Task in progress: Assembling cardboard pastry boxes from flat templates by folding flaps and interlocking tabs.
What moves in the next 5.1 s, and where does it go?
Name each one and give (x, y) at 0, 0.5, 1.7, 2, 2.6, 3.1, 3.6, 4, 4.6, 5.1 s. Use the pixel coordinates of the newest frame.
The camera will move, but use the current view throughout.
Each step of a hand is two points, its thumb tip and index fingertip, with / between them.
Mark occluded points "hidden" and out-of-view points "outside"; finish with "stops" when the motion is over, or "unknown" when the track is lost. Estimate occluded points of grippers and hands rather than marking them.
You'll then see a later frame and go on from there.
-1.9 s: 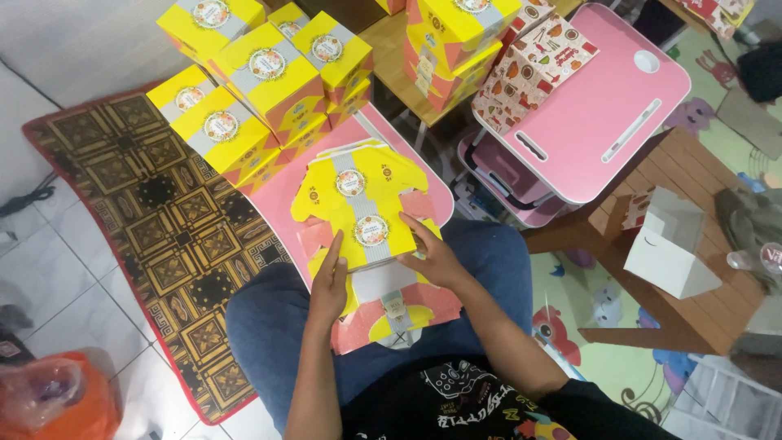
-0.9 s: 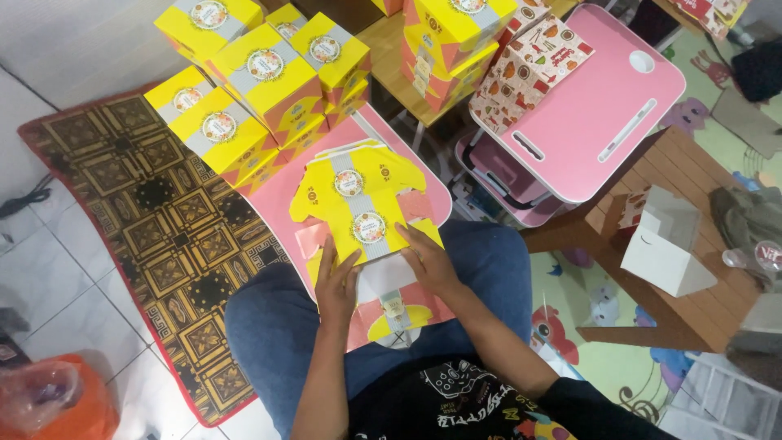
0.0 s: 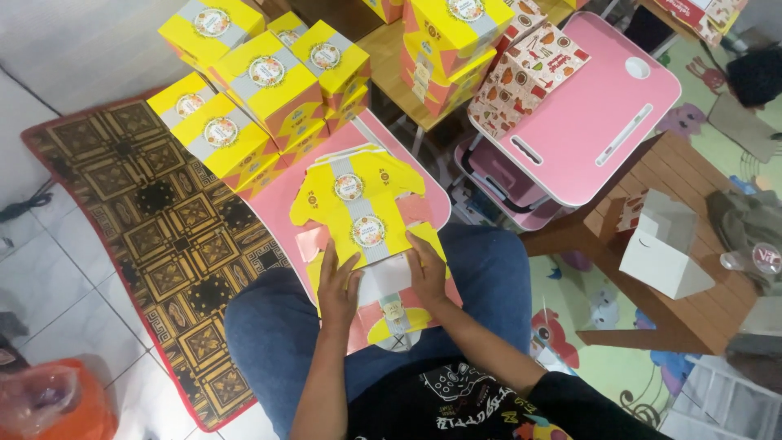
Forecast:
small yellow pastry box: (369, 235) (368, 236) (368, 235) (369, 236) (361, 232) (450, 180) (490, 138) (483, 123) (487, 114) (499, 114)
left hand: (359, 270)/(359, 255) (359, 270)/(358, 256) (359, 269)/(357, 256) (360, 268)/(358, 256) (353, 269)/(351, 256) (371, 224)/(347, 203) (377, 229)/(355, 210) stops
right hand: (410, 250)/(407, 231) (412, 251)/(405, 233) (408, 252)/(413, 248) (405, 255)/(399, 252) (404, 233)/(400, 222) (465, 206)/(470, 200) (501, 146)/(495, 156) (482, 137)/(498, 159) (472, 133)/(502, 150) (477, 134)/(514, 150)

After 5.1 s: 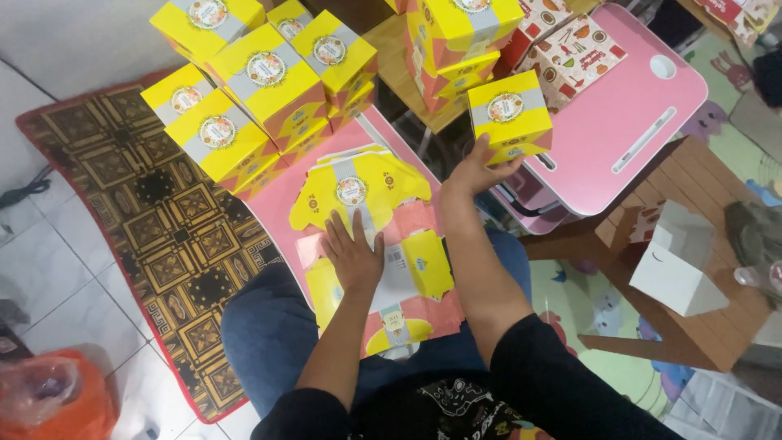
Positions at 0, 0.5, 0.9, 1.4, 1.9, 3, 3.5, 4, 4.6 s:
small yellow pastry box: (510, 119) (438, 190) (401, 209) (401, 209) (401, 209) (411, 223) (473, 130) (455, 107) (435, 83)
stack of yellow pastry boxes: (450, 68) (450, 68) (450, 68) (417, 33) (398, 43) stops
yellow and pink pastry box: (466, 18) (466, 18) (466, 18) outside outside stops
left hand: (379, 234)/(357, 213) (360, 154)/(367, 143) (365, 69)/(379, 79) (393, 65)/(392, 80) (379, 102)/(365, 100) (344, 252)/(329, 235) stops
right hand: (486, 137)/(524, 154) (471, 211)/(461, 197) (477, 89)/(478, 78) (463, 73)/(460, 71) (453, 90)/(460, 82) (445, 219)/(445, 207) (489, 154)/(502, 155) (458, 129)/(476, 134) (442, 109)/(456, 112)

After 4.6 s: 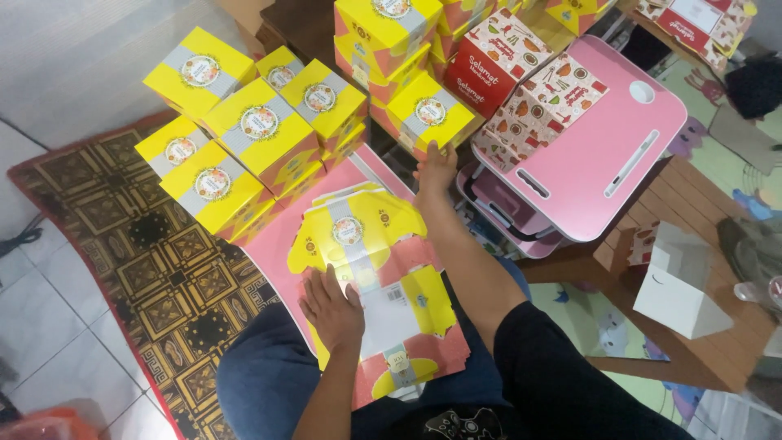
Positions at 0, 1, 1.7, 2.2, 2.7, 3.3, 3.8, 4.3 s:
small yellow pastry box: (429, 117) (435, 120) (449, 114) stops
stack of yellow pastry boxes: (379, 73) (379, 73) (384, 78) (384, 72) (376, 69) (375, 58) (370, 62) (350, 38)
right hand: (437, 141)/(451, 143) (436, 145)/(462, 144) (381, 114)/(430, 63) (381, 106)/(432, 56) (379, 105)/(424, 51) (379, 102)/(425, 48) (377, 109)/(419, 58) (389, 50)/(432, 14)

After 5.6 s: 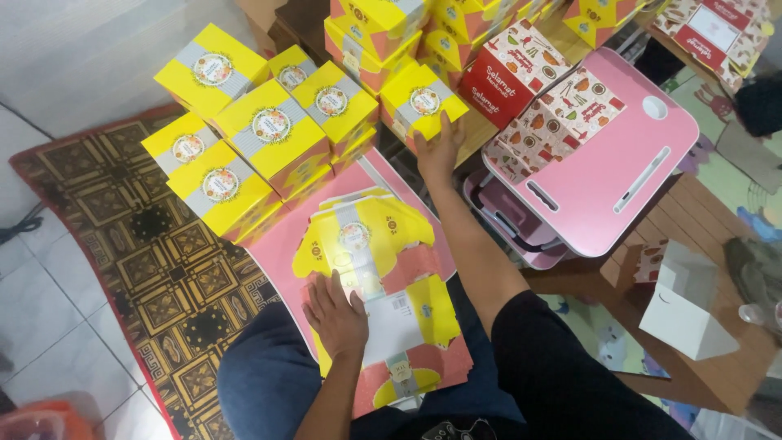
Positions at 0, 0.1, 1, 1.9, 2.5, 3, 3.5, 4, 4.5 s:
small yellow pastry box: (422, 105) (414, 102) (399, 78) (374, 56) (367, 60) stops
left hand: (352, 293)/(337, 275) (352, 292)/(336, 275) (351, 292)/(337, 274) (355, 296)/(335, 275) (352, 296)/(337, 277) (345, 300)/(329, 280) (327, 327)/(305, 311) (315, 326)/(299, 313) (307, 324)/(302, 321)
right hand: (416, 133)/(446, 111) (406, 133)/(438, 109) (401, 103)/(412, 95) (383, 98)/(390, 82) (399, 124)/(405, 104) (388, 316)/(389, 283) (361, 356)/(357, 317) (350, 404)/(333, 363) (346, 398)/(332, 356)

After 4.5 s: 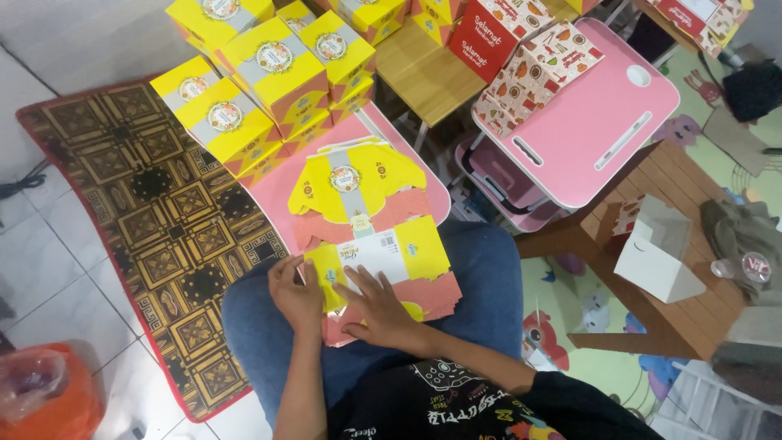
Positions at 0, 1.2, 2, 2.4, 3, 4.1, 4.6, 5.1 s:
flat pastry box template: (365, 241) (373, 239) (349, 233) stops
left hand: (308, 260)/(304, 257) (401, 251)/(378, 224) (372, 237)/(363, 213) (362, 232)/(353, 208) (381, 236)/(368, 212) stops
right hand: (345, 328)/(332, 286) (437, 235)/(424, 207) (376, 269)/(373, 238) (370, 271)/(369, 239) (396, 217)/(420, 188) (373, 205)/(368, 186) (356, 207)/(362, 177) (352, 207)/(355, 182)

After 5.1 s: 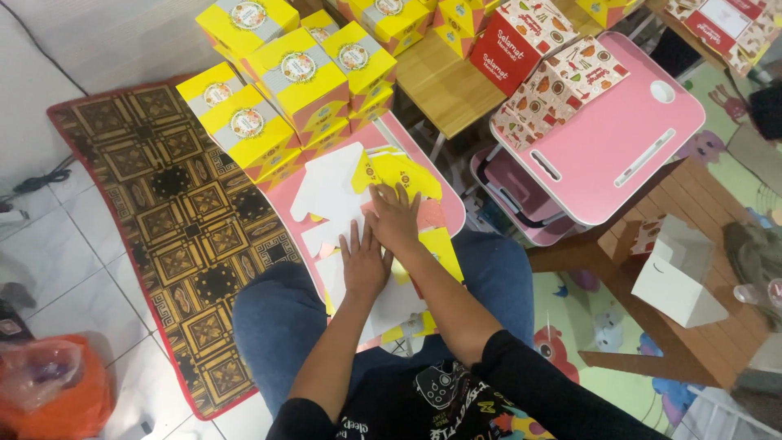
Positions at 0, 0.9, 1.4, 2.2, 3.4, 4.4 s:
flat pastry box template: (359, 238) (352, 215) (365, 218) (361, 218) (355, 216) (374, 228)
left hand: (393, 247)/(379, 223) (357, 248)/(372, 222) (367, 250)/(373, 229) (407, 252)/(373, 219) (409, 254)/(375, 219) (414, 278)/(395, 225)
right hand: (365, 212)/(369, 187) (405, 218)/(403, 200) (418, 252)/(420, 238) (412, 204)/(429, 169) (409, 199)/(413, 184) (411, 249)/(405, 246)

